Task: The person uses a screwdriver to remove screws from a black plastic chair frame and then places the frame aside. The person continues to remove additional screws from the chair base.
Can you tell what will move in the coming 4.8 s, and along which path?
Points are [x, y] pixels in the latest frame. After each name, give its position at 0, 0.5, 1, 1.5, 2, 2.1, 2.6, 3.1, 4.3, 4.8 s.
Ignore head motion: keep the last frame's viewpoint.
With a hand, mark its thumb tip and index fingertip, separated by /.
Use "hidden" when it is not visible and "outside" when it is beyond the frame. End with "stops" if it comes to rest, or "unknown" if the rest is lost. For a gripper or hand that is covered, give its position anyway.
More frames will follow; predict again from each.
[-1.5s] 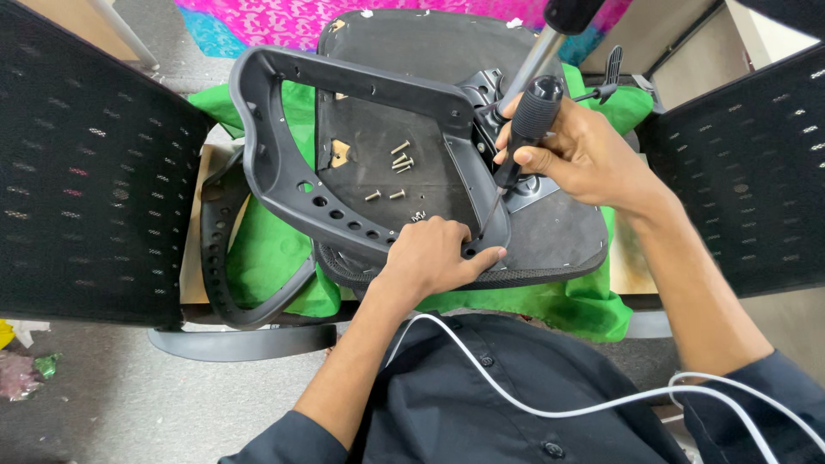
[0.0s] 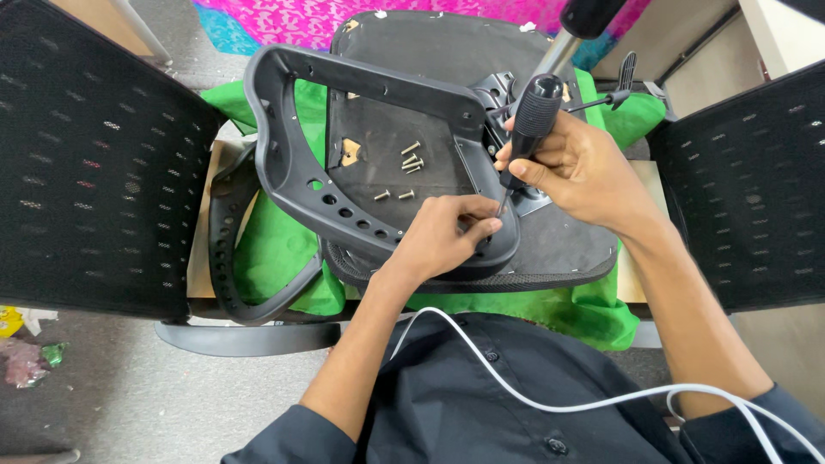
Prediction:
black-handled screwdriver: [527, 137] [521, 136] [536, 141] [541, 137] [546, 144] [548, 141] [548, 142] [551, 138] [547, 147] [545, 148]
left hand: [498, 223]/[494, 210] [504, 220]/[497, 209] [468, 245]/[476, 235] [471, 247]/[479, 240] [476, 244]/[477, 247] stops
right hand: [517, 169]/[511, 127] [568, 81]/[513, 102] [580, 75]/[533, 124] [593, 73]/[540, 105] [582, 63]/[560, 133] [585, 63]/[556, 127] [584, 62]/[567, 134] [598, 58]/[553, 105] [581, 78]/[568, 141] [576, 82]/[559, 141]

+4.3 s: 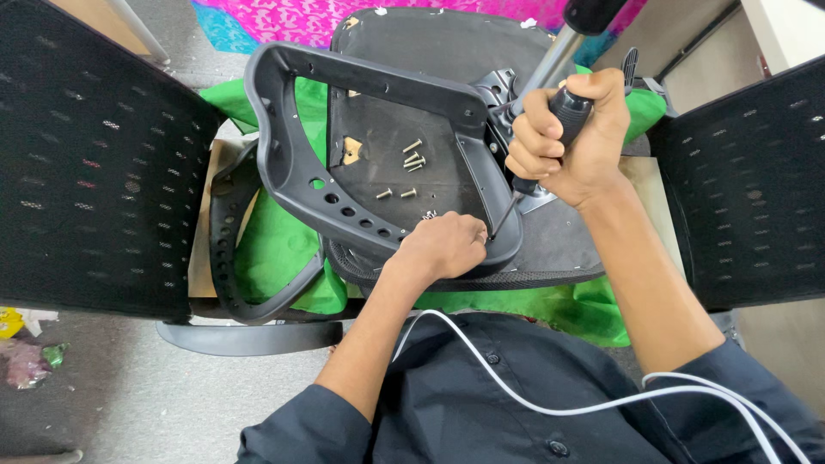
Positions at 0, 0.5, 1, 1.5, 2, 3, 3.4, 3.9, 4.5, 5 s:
right hand: [583, 74]/[570, 138] [578, 78]/[561, 138] [597, 66]/[559, 97] [595, 69]/[570, 130] [571, 95]/[564, 157] [572, 68]/[540, 111] [575, 85]/[569, 151] [592, 71]/[548, 123] [596, 59]/[551, 107] [589, 62]/[537, 121]

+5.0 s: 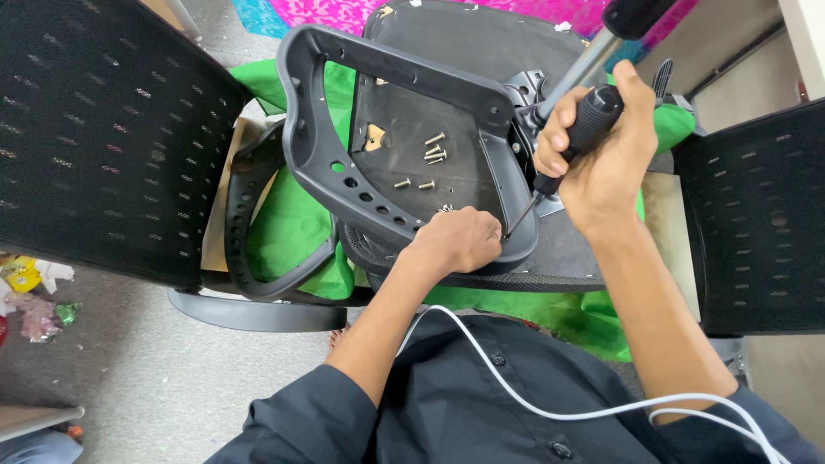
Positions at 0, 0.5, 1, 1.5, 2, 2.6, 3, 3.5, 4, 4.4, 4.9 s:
black-handled screwdriver: [576, 142] [587, 150] [576, 138] [560, 137] [589, 146] [590, 151] [572, 140] [577, 146] stops
right hand: [636, 73]/[573, 128] [635, 95]/[600, 151] [630, 75]/[578, 105] [606, 78]/[567, 103] [632, 84]/[605, 136] [628, 79]/[612, 136] [635, 89]/[582, 96] [554, 151]/[574, 92] [569, 137]/[568, 105] [539, 172]/[563, 104] [558, 169]/[570, 114]

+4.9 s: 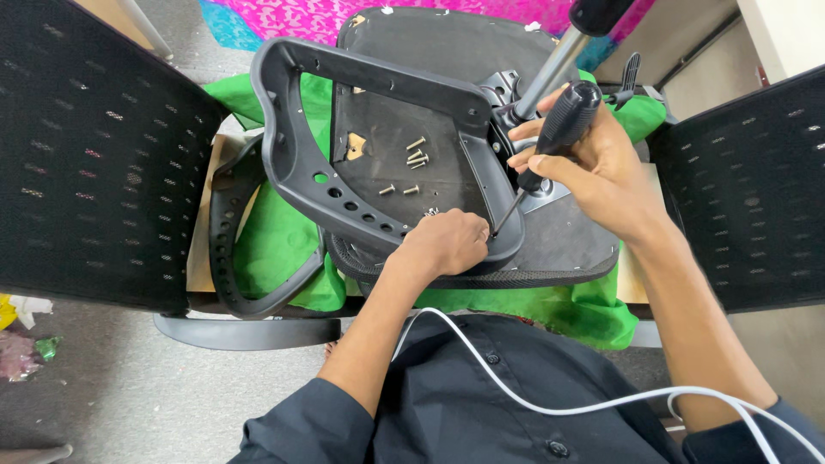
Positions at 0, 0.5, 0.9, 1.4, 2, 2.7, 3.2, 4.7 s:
black-handled screwdriver: [556, 138] [545, 140] [565, 141] [577, 143] [564, 136] [561, 136] [574, 144] [579, 132]
left hand: [478, 238]/[479, 242] [476, 239]/[477, 243] [477, 237]/[478, 242] [479, 238]/[479, 242] [478, 238]/[479, 241] [479, 236]/[479, 239] [478, 235]/[481, 230] [491, 236]/[489, 227]
right hand: [535, 163]/[543, 108] [527, 168]/[544, 99] [534, 162]/[558, 111] [558, 167]/[565, 100] [538, 163]/[558, 98] [534, 163]/[557, 98] [533, 164]/[555, 127] [555, 144]/[579, 77]

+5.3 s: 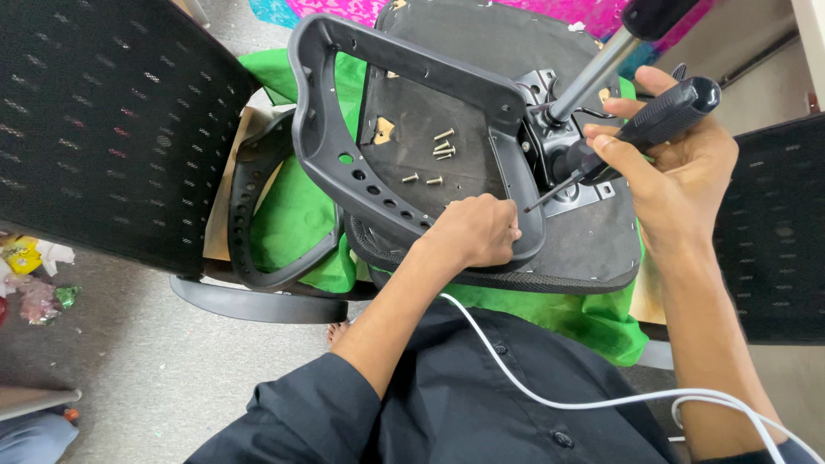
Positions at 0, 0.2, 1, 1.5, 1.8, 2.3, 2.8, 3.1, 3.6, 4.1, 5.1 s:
black-handled screwdriver: [632, 137] [633, 137] [630, 143] [632, 148] [636, 151] [642, 153] [641, 154] [619, 150] [513, 134] [497, 125] [482, 113]
left hand: [511, 240]/[503, 233] [513, 233]/[496, 227] [511, 232]/[497, 230] [511, 230]/[497, 227] [485, 187]/[467, 197] [449, 205]/[448, 200] [440, 181]/[436, 180] [408, 177]/[407, 176] [419, 207]/[409, 217] stops
right hand: [604, 143]/[641, 77] [605, 144]/[642, 79] [598, 154]/[635, 89] [600, 155]/[636, 95] [605, 156]/[642, 98] [608, 161]/[645, 102] [610, 157]/[651, 103] [602, 146]/[625, 120] [489, 137]/[511, 103] [469, 133]/[493, 95] [458, 119]/[474, 80]

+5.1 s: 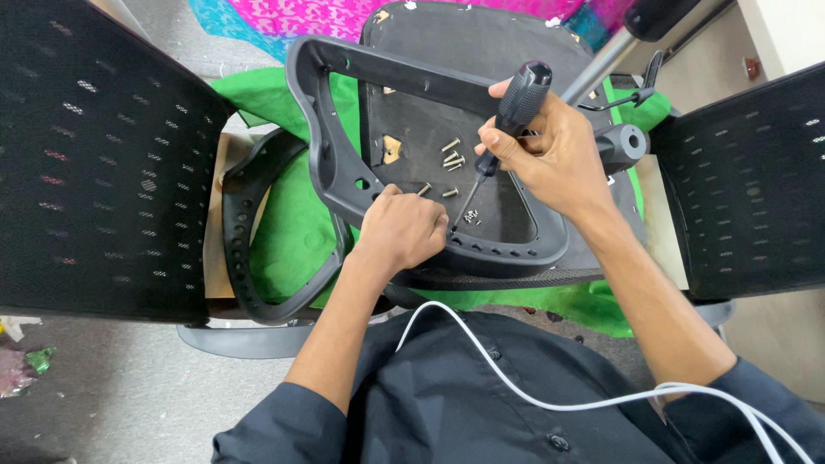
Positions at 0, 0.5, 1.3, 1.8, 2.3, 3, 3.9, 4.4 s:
black-handled screwdriver: [507, 126] [492, 127] [487, 125] [495, 126] [488, 129] [498, 128] [500, 129] [498, 136]
right hand: [484, 135]/[493, 95] [483, 153]/[482, 91] [471, 159]/[468, 115] [477, 163]/[485, 114] [474, 169]/[470, 115] [482, 165]/[484, 105] [485, 162]/[492, 92] [471, 170]/[482, 126]

